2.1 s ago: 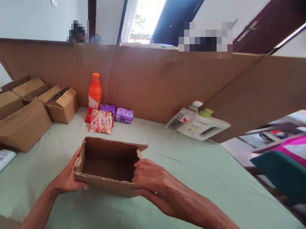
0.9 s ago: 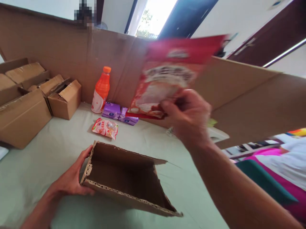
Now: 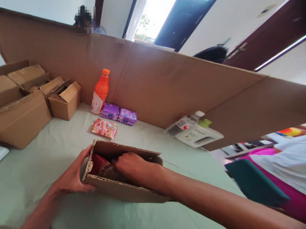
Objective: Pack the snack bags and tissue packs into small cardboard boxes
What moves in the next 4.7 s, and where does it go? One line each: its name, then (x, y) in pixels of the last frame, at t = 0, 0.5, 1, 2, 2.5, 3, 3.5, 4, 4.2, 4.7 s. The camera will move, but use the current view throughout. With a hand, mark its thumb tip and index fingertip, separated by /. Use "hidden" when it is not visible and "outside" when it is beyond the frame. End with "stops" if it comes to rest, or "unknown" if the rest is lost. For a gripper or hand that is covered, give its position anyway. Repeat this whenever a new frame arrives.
open brown cardboard box: (125, 173) (128, 169) (132, 175) (133, 181) (138, 183) (133, 182) (145, 181) (105, 168) (88, 162) (42, 126)
red snack bag: (103, 167) (117, 168) (117, 168) (117, 168) (117, 168) hidden hidden hidden hidden hidden
small pink snack bag: (104, 128) (105, 130) (168, 101) (128, 187) hidden hidden hidden hidden hidden hidden
left hand: (95, 193)/(92, 145) (98, 195)/(96, 150) (99, 192)/(96, 146) (94, 185)/(95, 164) (98, 171)/(95, 149) (97, 175)/(100, 160) (124, 204)/(118, 170) (86, 190)/(80, 166) (71, 181)/(63, 160) (41, 141)/(24, 131)
right hand: (124, 169)/(121, 173) (111, 124)/(109, 123) (157, 112)/(162, 115) (163, 214)/(165, 184) (157, 195)/(179, 175) (151, 208)/(152, 176) (173, 195)/(170, 174) (131, 167)/(126, 150) (113, 155)/(108, 140) (63, 119)/(66, 113)

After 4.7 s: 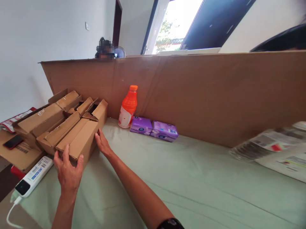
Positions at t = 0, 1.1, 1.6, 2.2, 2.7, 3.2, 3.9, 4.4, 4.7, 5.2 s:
left hand: (80, 154)/(68, 145) (96, 190)/(99, 181) (98, 188)/(100, 179) (130, 185)/(127, 169) (128, 184)/(124, 168) (132, 194)/(129, 176) (133, 196)/(131, 180) (128, 193)/(129, 183) (86, 174)/(89, 168) (102, 167)/(102, 154)
right hand: (95, 133)/(97, 127) outside/(97, 215) outside outside outside outside outside outside unknown

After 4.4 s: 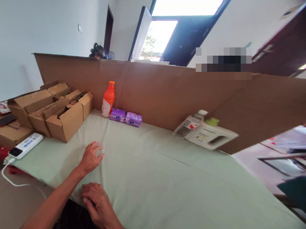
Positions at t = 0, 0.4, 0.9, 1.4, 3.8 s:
red snack bag: hidden hidden (63, 116) hidden (105, 105)
left hand: (100, 153)/(102, 148) (71, 134)/(73, 131) (84, 143)/(85, 134) (85, 143)/(82, 133) (83, 139)/(80, 131)

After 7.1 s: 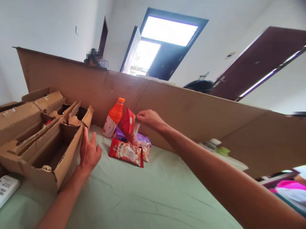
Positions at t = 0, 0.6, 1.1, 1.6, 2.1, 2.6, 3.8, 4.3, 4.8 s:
red snack bag: (129, 126) (130, 142) stops
long clear and red snack bag: (41, 128) (41, 128) (36, 143) (36, 138) (20, 135) (112, 115) (123, 125) stops
left hand: (96, 145)/(95, 133) (88, 175)/(89, 159) (90, 174)/(85, 155) (90, 173)/(85, 154) (89, 172)/(86, 155) (87, 165)/(86, 152) (88, 170)/(87, 156) unknown
right hand: (138, 118)/(136, 122) (98, 125)/(94, 127) (46, 133)/(43, 134) (43, 126)/(42, 127) (42, 110)/(39, 112) (136, 111)/(132, 113) (81, 106)/(78, 107) unknown

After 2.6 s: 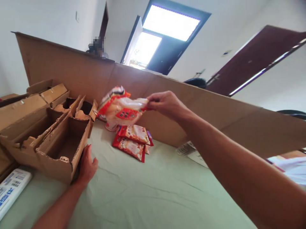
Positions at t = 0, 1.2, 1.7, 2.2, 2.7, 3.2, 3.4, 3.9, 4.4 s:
long clear and red snack bag: (122, 108) (134, 118) stops
red snack bag: hidden hidden hidden (66, 106) (72, 105) (100, 68) (134, 119) (158, 149) (164, 153)
right hand: (146, 104)/(142, 106) (88, 99)/(84, 100) unknown

